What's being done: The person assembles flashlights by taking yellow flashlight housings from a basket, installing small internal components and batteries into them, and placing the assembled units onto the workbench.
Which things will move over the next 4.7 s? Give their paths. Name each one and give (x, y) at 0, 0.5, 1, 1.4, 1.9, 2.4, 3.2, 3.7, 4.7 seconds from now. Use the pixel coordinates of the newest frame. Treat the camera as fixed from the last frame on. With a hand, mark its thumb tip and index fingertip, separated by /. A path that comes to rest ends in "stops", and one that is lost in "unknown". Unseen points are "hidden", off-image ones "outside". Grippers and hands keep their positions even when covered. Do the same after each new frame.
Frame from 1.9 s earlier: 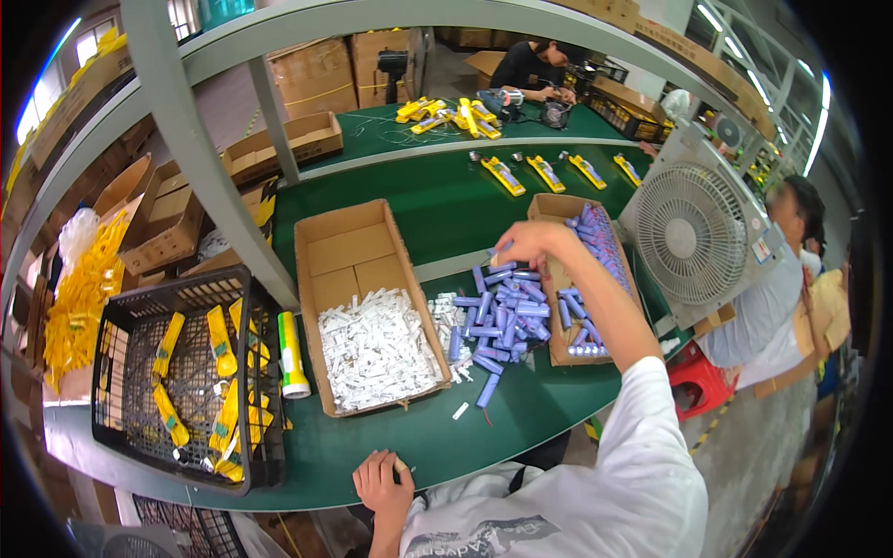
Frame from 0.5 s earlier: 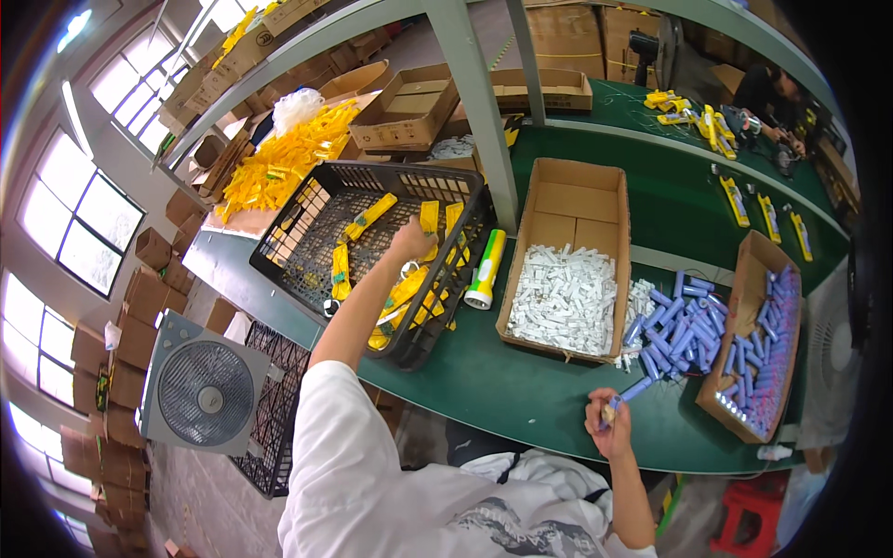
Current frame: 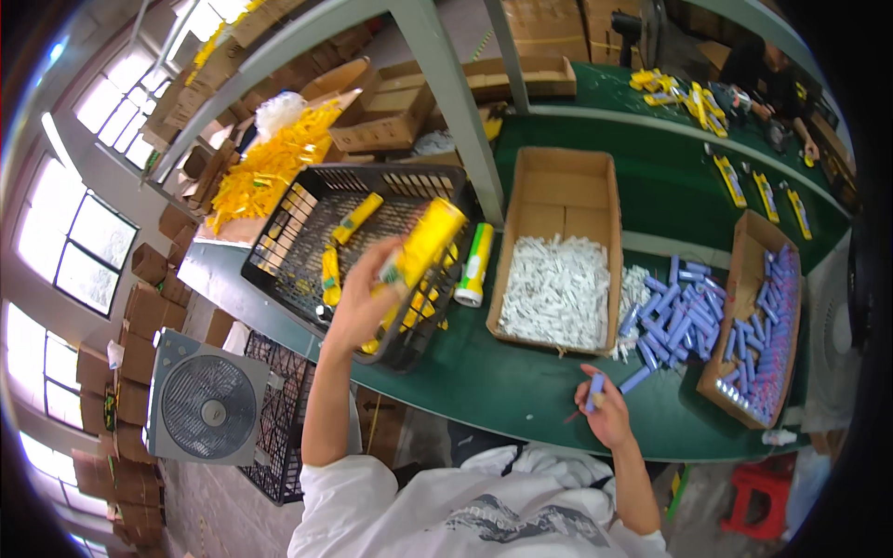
yellow flashlight housing: (421, 247) (560, 392) (562, 393) (560, 392) (559, 393) (554, 391) (559, 391) (560, 391) (565, 398)
purple cylindrical battery: (594, 392) (634, 392) (626, 407) (622, 403) (630, 393) (592, 417) (616, 402) (634, 384) (609, 402)
left hand: (406, 291)/(403, 247) (537, 402)/(552, 381) (546, 406)/(543, 396) (543, 405)/(539, 396) (545, 407)/(542, 398) (544, 406)/(539, 397) (550, 407)/(545, 401) (500, 392)/(494, 380) (568, 406)/(562, 399)
right hand: (593, 392)/(584, 365) (627, 392)/(619, 384) (620, 400)/(619, 399) (615, 399)/(613, 387) (629, 391)/(621, 368) (571, 410)/(586, 402) (592, 389)/(599, 396) (614, 382)/(617, 373) (607, 409)/(618, 386)

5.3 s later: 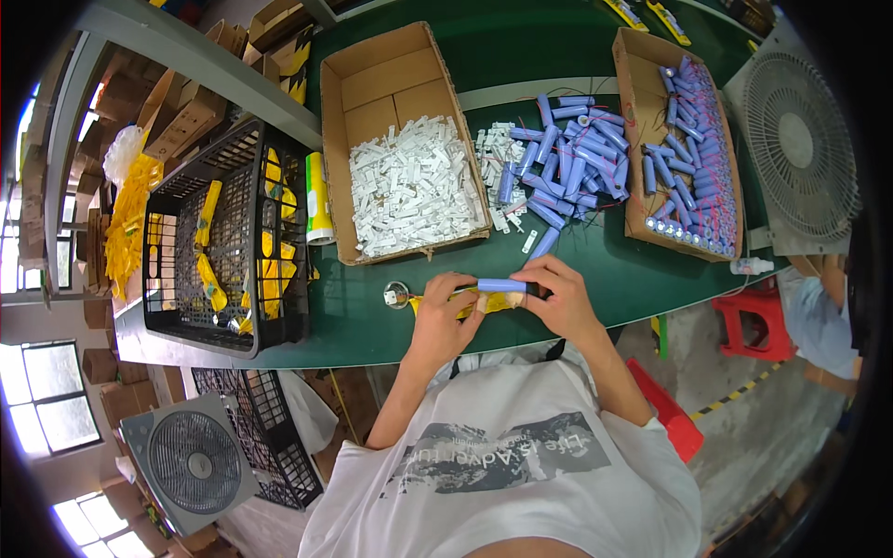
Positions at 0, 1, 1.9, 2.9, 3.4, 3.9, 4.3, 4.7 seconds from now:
yellow flashlight housing: (474, 303) (445, 299) (455, 309) (473, 303) (474, 305) (480, 305) (460, 306) (454, 308)
purple cylindrical battery: (501, 286) (474, 288) (461, 303) (499, 296) (498, 297) (499, 302) (481, 302) (474, 303)
small white plastic piece: (530, 241) (530, 241) (530, 241) (530, 241) (530, 241) (534, 247) (526, 275) (409, 266)
left hand: (481, 303)/(476, 299) (448, 298)/(444, 293) (457, 307)/(453, 305) (472, 313)/(468, 298) (473, 317)/(472, 302) (477, 315)/(475, 300) (464, 324)/(461, 306) (448, 293)/(437, 279)
right hand: (517, 298)/(517, 279) (488, 305)/(480, 286) (487, 309)/(463, 292) (506, 309)/(479, 302) (506, 309)/(484, 297) (537, 250)/(543, 242) (537, 282)/(539, 274) (553, 276)/(554, 267)

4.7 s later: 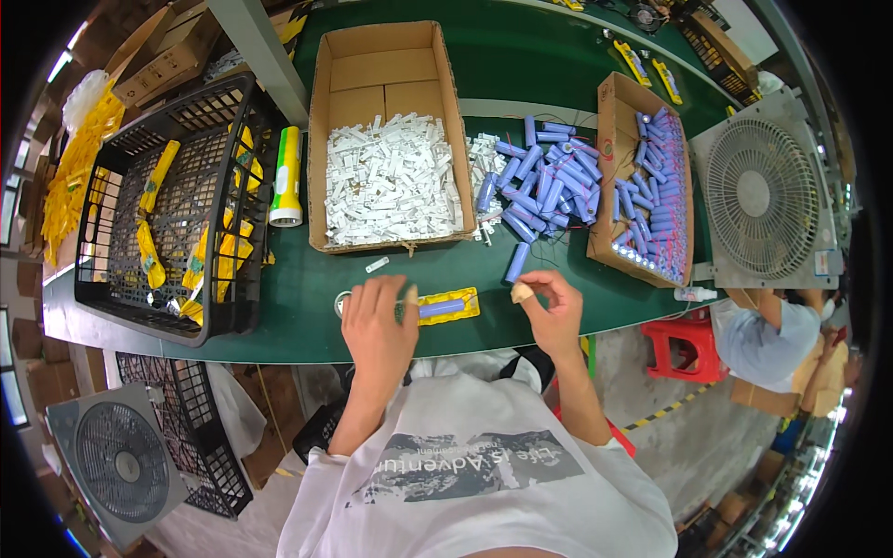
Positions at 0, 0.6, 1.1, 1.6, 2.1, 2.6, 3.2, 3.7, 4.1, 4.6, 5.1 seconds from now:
yellow flashlight housing: (430, 308) (430, 308) (430, 308) (430, 308) (424, 313) (428, 309) (423, 311) (446, 75) (543, 46) (553, 47) (553, 47)
yellow flashlight housing: (246, 162) (246, 162) (246, 162) (246, 162) (246, 162) (246, 162) (246, 162) (246, 162) (246, 162) (217, 149) (333, 294)
purple cylindrical battery: (441, 308) (441, 308) (441, 308) (441, 308) (454, 307) (457, 306) (450, 307) (483, 83) (546, 51) (556, 49) (556, 49)
small white plastic piece: (377, 264) (380, 272) (384, 293) (478, 335) (476, 301) hidden hidden hidden hidden hidden hidden
left hand: (414, 296)/(405, 280) (374, 277)/(370, 270) (379, 304)/(376, 281) (462, 343)/(463, 319) (456, 325)/(455, 300) (455, 325)/(454, 300) (451, 326)/(452, 301) (402, 343)/(369, 320) (189, 236)/(183, 233) (221, 152)/(205, 147) (336, 319)/(326, 254)
right hand: (517, 288)/(519, 280) (539, 297)/(547, 289) (452, 350)/(446, 331) (491, 328)/(487, 315) (488, 303)/(487, 294) (484, 298)/(480, 285) (473, 312)/(460, 289) (508, 121)/(504, 82) (534, 63)/(554, 63) (589, 311)/(572, 284) (552, 270)/(544, 255)

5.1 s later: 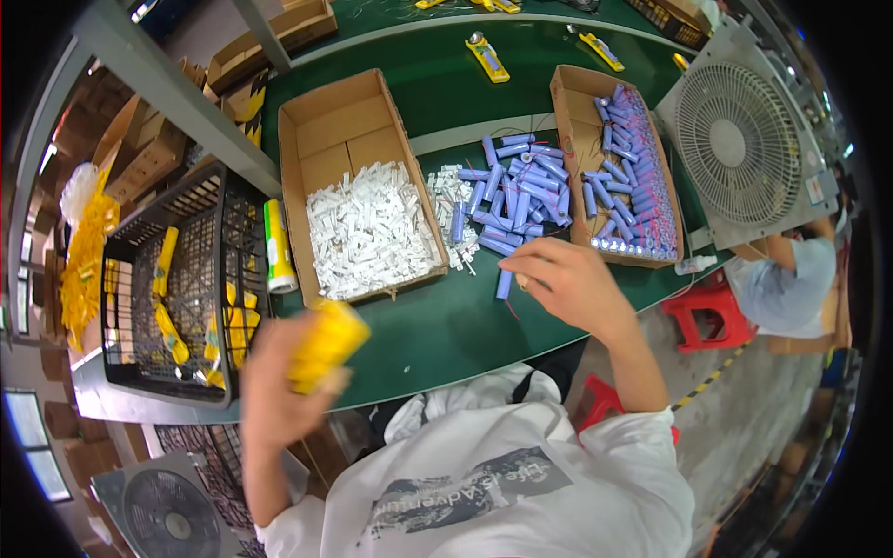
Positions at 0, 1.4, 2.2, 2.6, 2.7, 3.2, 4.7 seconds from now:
yellow flashlight housing: (321, 349) (397, 353) (393, 358) (397, 355) (398, 353) (411, 351) (418, 349)
purple cylindrical battery: (504, 283) (429, 339) (414, 345) (417, 345) (416, 346) (427, 340) (427, 343)
left hand: (332, 370)/(310, 316) (427, 350)/(423, 345) (411, 356)/(407, 350) (402, 359)/(398, 356) (402, 358)/(398, 355) (406, 366)/(399, 353) (416, 361)/(410, 351)
right hand: (523, 283)/(510, 272) (446, 350)/(424, 330) (438, 351)/(409, 337) (435, 354)/(413, 344) (434, 354)/(415, 345) (436, 358)/(409, 339) (469, 342)/(460, 331)

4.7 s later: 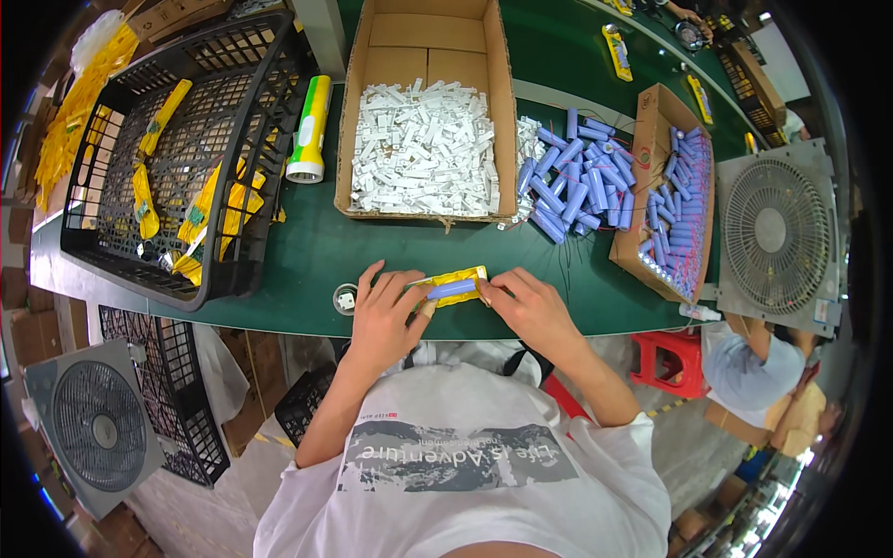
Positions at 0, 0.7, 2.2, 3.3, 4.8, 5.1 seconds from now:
yellow flashlight housing: (440, 292) (457, 159) (607, 43) stops
yellow flashlight housing: (199, 206) (199, 206) (426, 286) (436, 294) (439, 289) (439, 286)
purple cylindrical battery: (452, 289) (500, 154) (610, 47) stops
purple cylindrical battery: (547, 226) (547, 226) (547, 226) (547, 226) (544, 228) (487, 306)
small white plastic piece: hidden hidden (459, 122) (491, 289) hidden hidden
left hand: (427, 303)/(426, 291) (245, 310)/(241, 287) (440, 304)/(454, 281) (459, 301)/(450, 299) (446, 294)/(437, 294) (449, 296)/(442, 293)
right hand: (490, 302)/(485, 287) (538, 169)/(533, 142) (471, 129)/(461, 119) (493, 294)/(495, 285) (540, 244)/(549, 230) (491, 312)/(495, 287)

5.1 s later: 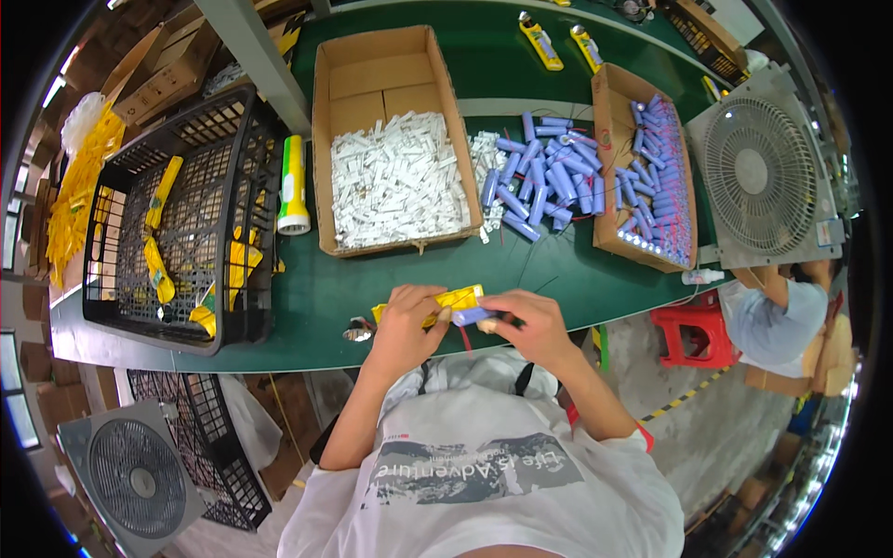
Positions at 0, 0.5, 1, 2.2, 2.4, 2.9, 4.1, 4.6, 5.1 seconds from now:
yellow flashlight housing: (428, 307) (420, 313) (419, 313) (493, 14) (515, 37) stops
yellow flashlight housing: (158, 271) (158, 271) (158, 271) (158, 271) (158, 271) (109, 255) (414, 311) stops
purple cylindrical battery: (474, 315) (442, 307) (438, 307) (514, 58) (519, 39) stops
purple cylindrical battery: hidden hidden hidden hidden hidden hidden (521, 301) (489, 300) (475, 304)
left hand: (443, 315)/(436, 314) (426, 319)/(423, 312) (427, 320)/(425, 312) (250, 374)/(240, 367) (164, 291)/(153, 294) (131, 270)/(112, 257) (434, 317)/(429, 311) (427, 322)/(416, 305) (404, 335)/(392, 327)
right hand: (485, 323)/(483, 298) (461, 318)/(448, 299) (462, 316)/(439, 300) (488, 32)/(486, 13) (519, 56)/(524, 36) (559, 166)/(560, 149) (513, 311)/(515, 290) (484, 310)/(482, 292) (470, 312)/(470, 297)

